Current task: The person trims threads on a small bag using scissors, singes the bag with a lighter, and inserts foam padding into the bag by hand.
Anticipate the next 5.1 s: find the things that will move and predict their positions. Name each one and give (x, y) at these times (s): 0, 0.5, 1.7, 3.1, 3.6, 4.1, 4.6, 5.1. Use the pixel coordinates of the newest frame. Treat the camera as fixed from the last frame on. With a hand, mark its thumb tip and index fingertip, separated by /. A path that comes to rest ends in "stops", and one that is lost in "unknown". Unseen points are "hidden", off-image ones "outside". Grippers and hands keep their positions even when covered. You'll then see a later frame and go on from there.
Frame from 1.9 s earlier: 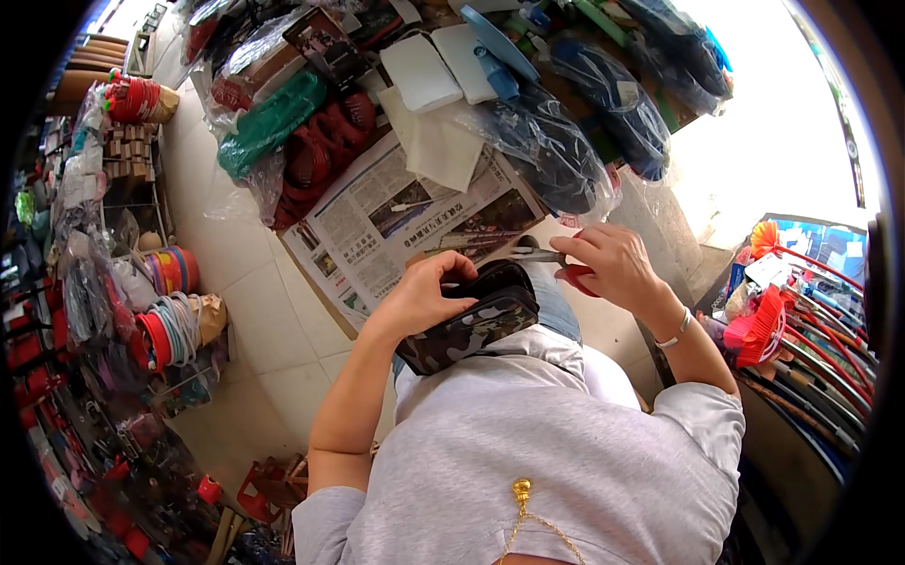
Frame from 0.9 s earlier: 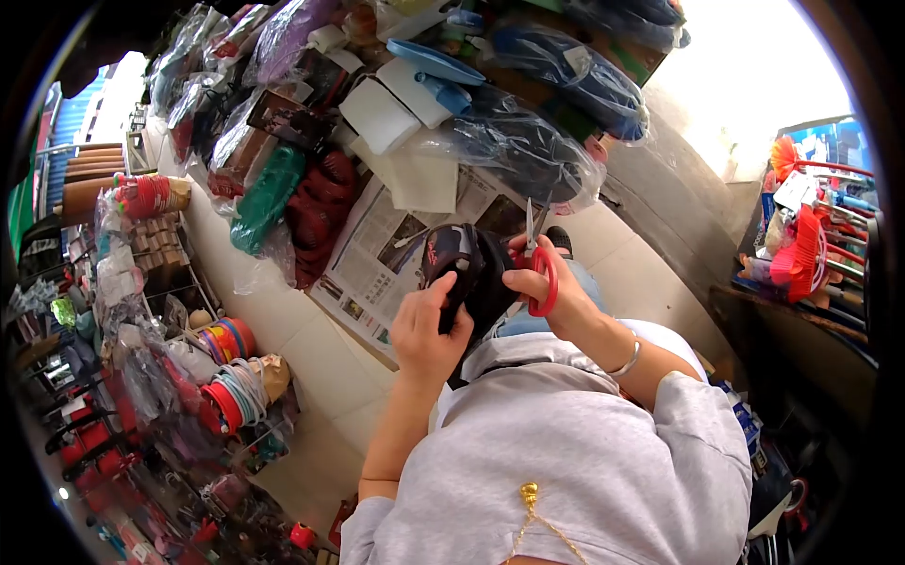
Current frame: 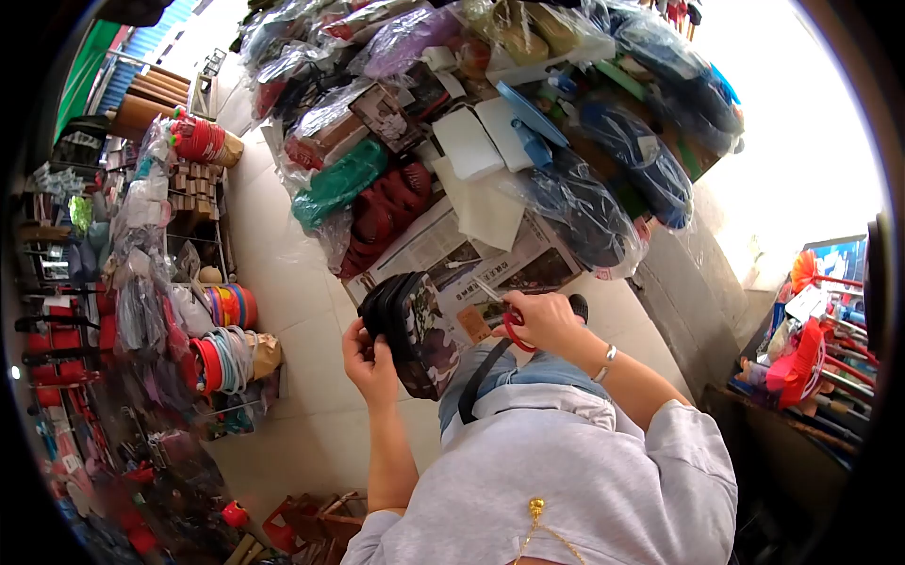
small camouflage zip bag: (413, 333) (403, 307) (407, 310) (407, 310) (407, 310) (407, 310) (407, 310) (414, 310)
red-handled scissors: (508, 314) (460, 287) stops
blue plastic disc with socket: (532, 121) (532, 121) (616, 91) (630, 112) stops
white foam pad: (468, 144) (468, 144) (468, 144) (468, 144) (468, 144) (459, 162) stops
left hand: (379, 336)/(363, 320) (385, 332)/(375, 320) (402, 371)/(394, 365) (400, 318)/(383, 313) (401, 320)/(388, 316) (399, 309)/(387, 304) (394, 323)/(379, 317) (383, 306)/(359, 307)
right hand: (497, 331)/(511, 303) (471, 299)/(469, 289) (637, 73)/(638, 57) (508, 136)/(506, 118) (507, 168)/(508, 163) (493, 172)/(494, 164) (515, 123)/(508, 120) (518, 122)/(509, 115)

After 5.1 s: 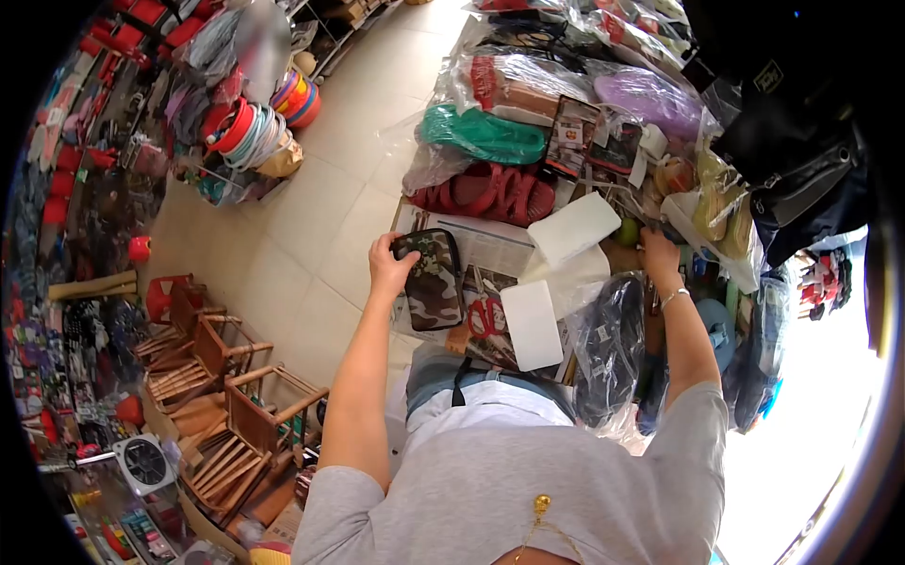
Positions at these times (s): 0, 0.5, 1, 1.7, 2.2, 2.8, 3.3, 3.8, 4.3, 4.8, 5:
small camouflage zip bag: (431, 278) (439, 312) (420, 298) (423, 300) (424, 305) (425, 306) (422, 305) (420, 299) (417, 299) (425, 308) (426, 301)
yellow lighter: hidden (587, 300) (462, 282) (450, 310) (445, 320) (492, 284) (518, 247) (543, 210) (436, 263) (436, 281) (447, 288)
left hand: (415, 256)/(397, 236) (419, 322)/(407, 317) (392, 333)/(388, 329) (411, 274)/(421, 260) (413, 289)/(421, 259) (411, 294)/(419, 267) (406, 296)/(412, 269) (400, 293)/(405, 265) (393, 297)/(391, 268) (396, 292)/(397, 269) (397, 287)/(400, 265)
right hand: (643, 249)/(645, 237) (586, 291)/(588, 280) (438, 287)/(451, 274) (439, 319)/(434, 304) (427, 322)/(430, 316) (499, 262)/(481, 260) (582, 184)/(571, 165) (532, 212)/(528, 204) (440, 238)/(421, 254) (434, 263)/(433, 276) (448, 271)/(448, 286)

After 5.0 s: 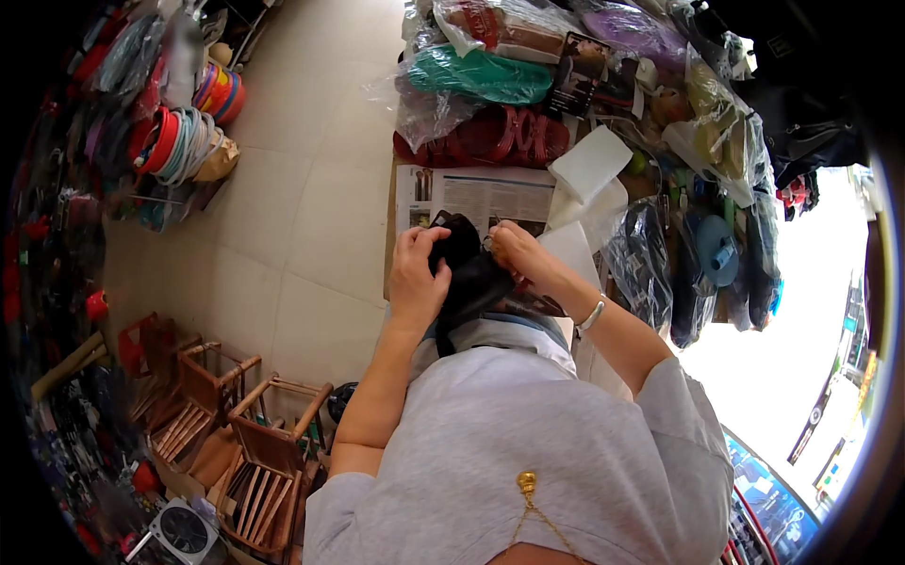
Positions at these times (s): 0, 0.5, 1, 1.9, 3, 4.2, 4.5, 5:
small camouflage zip bag: (467, 268) (480, 264) (477, 263) (474, 262) (471, 266) (483, 259) stops
yellow lighter: (493, 249) (495, 235) (494, 236) (498, 232) (495, 207) (508, 236) (511, 239) (547, 232)
left hand: (440, 261)/(441, 234) (455, 256)/(460, 227) (451, 256)/(452, 229) (450, 256)/(448, 229) (447, 259)/(454, 227) (462, 258)/(455, 213) (465, 258)/(455, 212) (457, 256)/(441, 211)
right hand: (493, 230)/(490, 246) (496, 219)/(488, 233) (496, 219)/(488, 235) (497, 208)/(494, 229) (483, 217)/(478, 219) (510, 221)/(507, 235) (512, 225)/(519, 232) (552, 223)/(542, 233)

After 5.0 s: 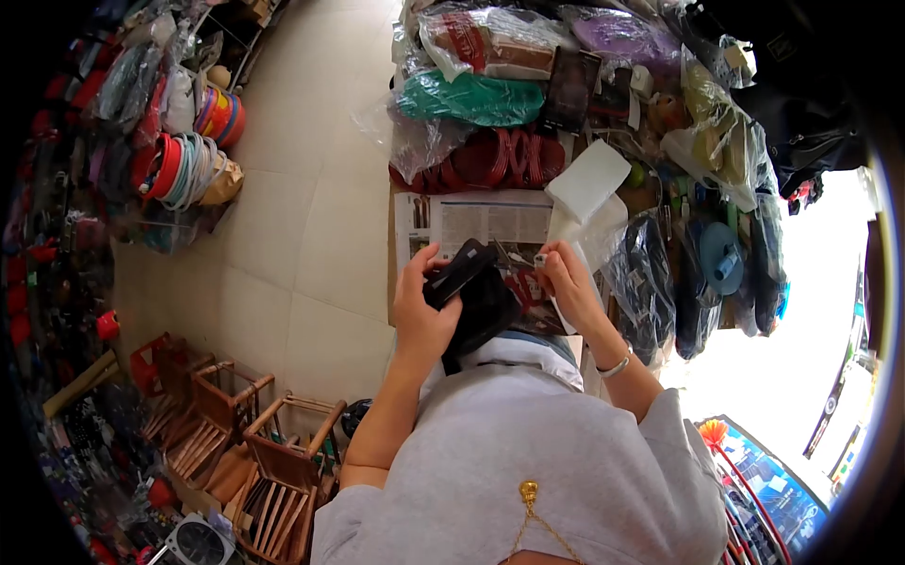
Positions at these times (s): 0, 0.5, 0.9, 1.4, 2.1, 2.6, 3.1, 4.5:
small camouflage zip bag: (474, 297) (477, 309) (483, 304) (456, 283) (461, 271) (462, 266) (457, 265) (446, 282)
yellow lighter: (542, 261) (579, 270) (519, 274) (573, 267) (506, 246) (486, 233) (523, 220) (507, 314)
left hand: (452, 290)/(434, 247) (446, 303)/(409, 252) (455, 293)/(436, 241) (435, 279)/(398, 227) (431, 268)/(413, 219) (433, 263)/(425, 214) (428, 259)/(403, 210) (419, 268)/(380, 224)
right hand: (545, 253)/(537, 261) (549, 276)/(549, 260) (503, 267)/(500, 252) (543, 277)/(554, 265) (503, 237)/(511, 236) (491, 227)/(499, 224) (500, 229)/(509, 214) (492, 309)/(483, 287)

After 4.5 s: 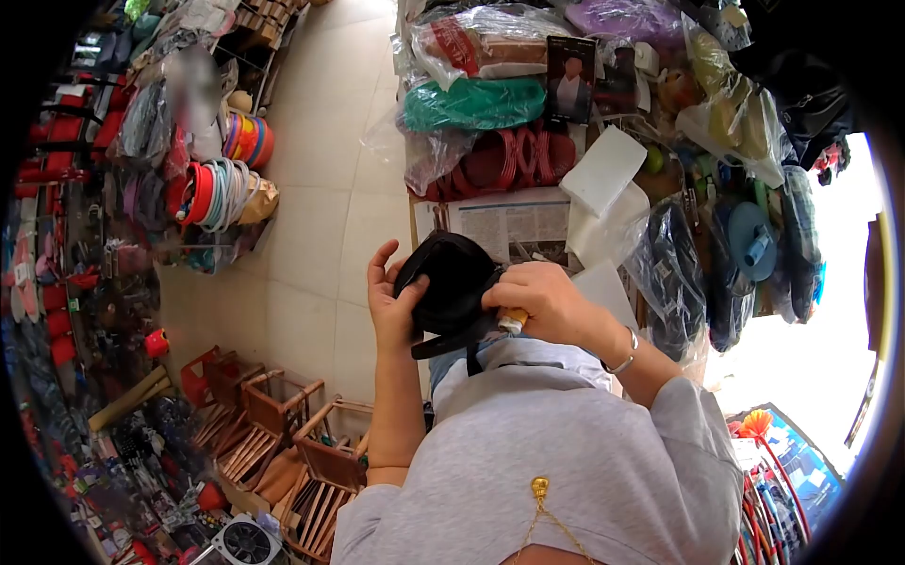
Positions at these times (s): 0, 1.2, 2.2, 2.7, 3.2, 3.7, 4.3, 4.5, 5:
small camouflage zip bag: (452, 292) (451, 315) (622, 443) (588, 411) (569, 403) (575, 397) (554, 399) (549, 404) (559, 419)
yellow lighter: (512, 321) (539, 358) (599, 503) (589, 461) (564, 456) (603, 456) (651, 377) (694, 334) (613, 418)
white foam pad: (605, 294) (605, 294) (605, 294) (605, 294) (605, 294) (605, 294) (618, 320) (697, 260) (710, 238)
left hand: (427, 280)/(390, 241) (417, 274)/(406, 247) (653, 396)/(660, 381) (595, 376)/(606, 380) (588, 392)/(600, 379) (596, 373)/(606, 371) (568, 367)/(584, 368) (563, 373)/(579, 377) (570, 389)/(589, 393)
right hand: (498, 316)/(485, 296) (517, 346)/(504, 339) (597, 479)/(613, 475) (584, 441)/(597, 439) (558, 439)/(575, 433) (599, 435)/(602, 434) (641, 359)/(640, 355) (696, 316)/(687, 318) (637, 403)/(607, 405)

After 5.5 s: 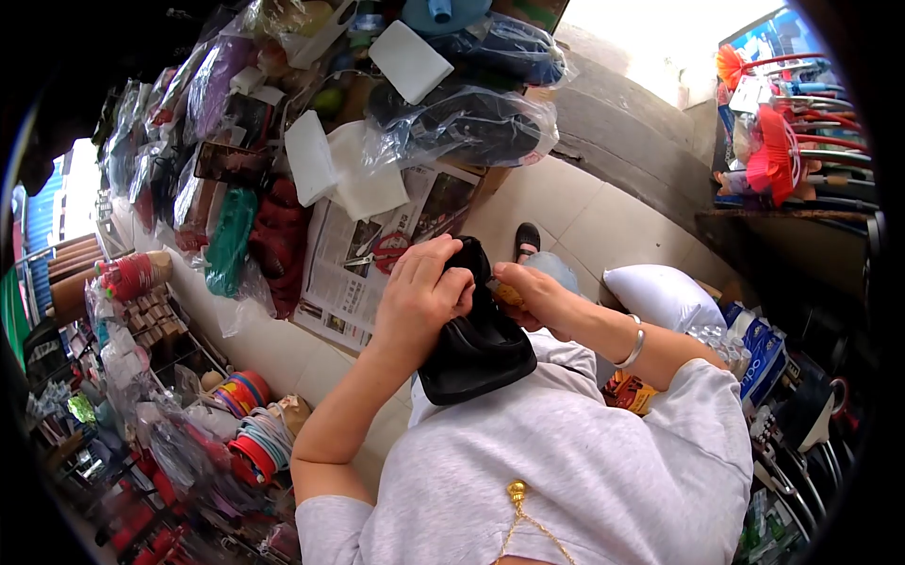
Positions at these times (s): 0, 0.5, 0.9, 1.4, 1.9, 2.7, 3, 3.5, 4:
small camouflage zip bag: (475, 332) (466, 323) (461, 311) (459, 301) (468, 303) (388, 358) (366, 351) (364, 362) (362, 344)
yellow lighter: (506, 292) (507, 283) (502, 261) (530, 266) (482, 275) (395, 292) (334, 274) (364, 304) (398, 371)
left hand: (459, 285)/(460, 278) (443, 279)/(442, 269) (425, 270)/(416, 266) (399, 239)/(366, 188) (432, 308)/(407, 275) (374, 348)/(363, 329) (337, 333)/(336, 323) (333, 325)/(344, 326) (334, 309)/(337, 309)
right hand: (493, 262)/(502, 300) (496, 250)/(500, 296) (469, 285)/(463, 271) (495, 286)/(496, 281) (502, 256)/(493, 262) (385, 316)/(382, 307) (331, 298)/(344, 295) (352, 327)/(359, 310) (399, 385)/(388, 373)

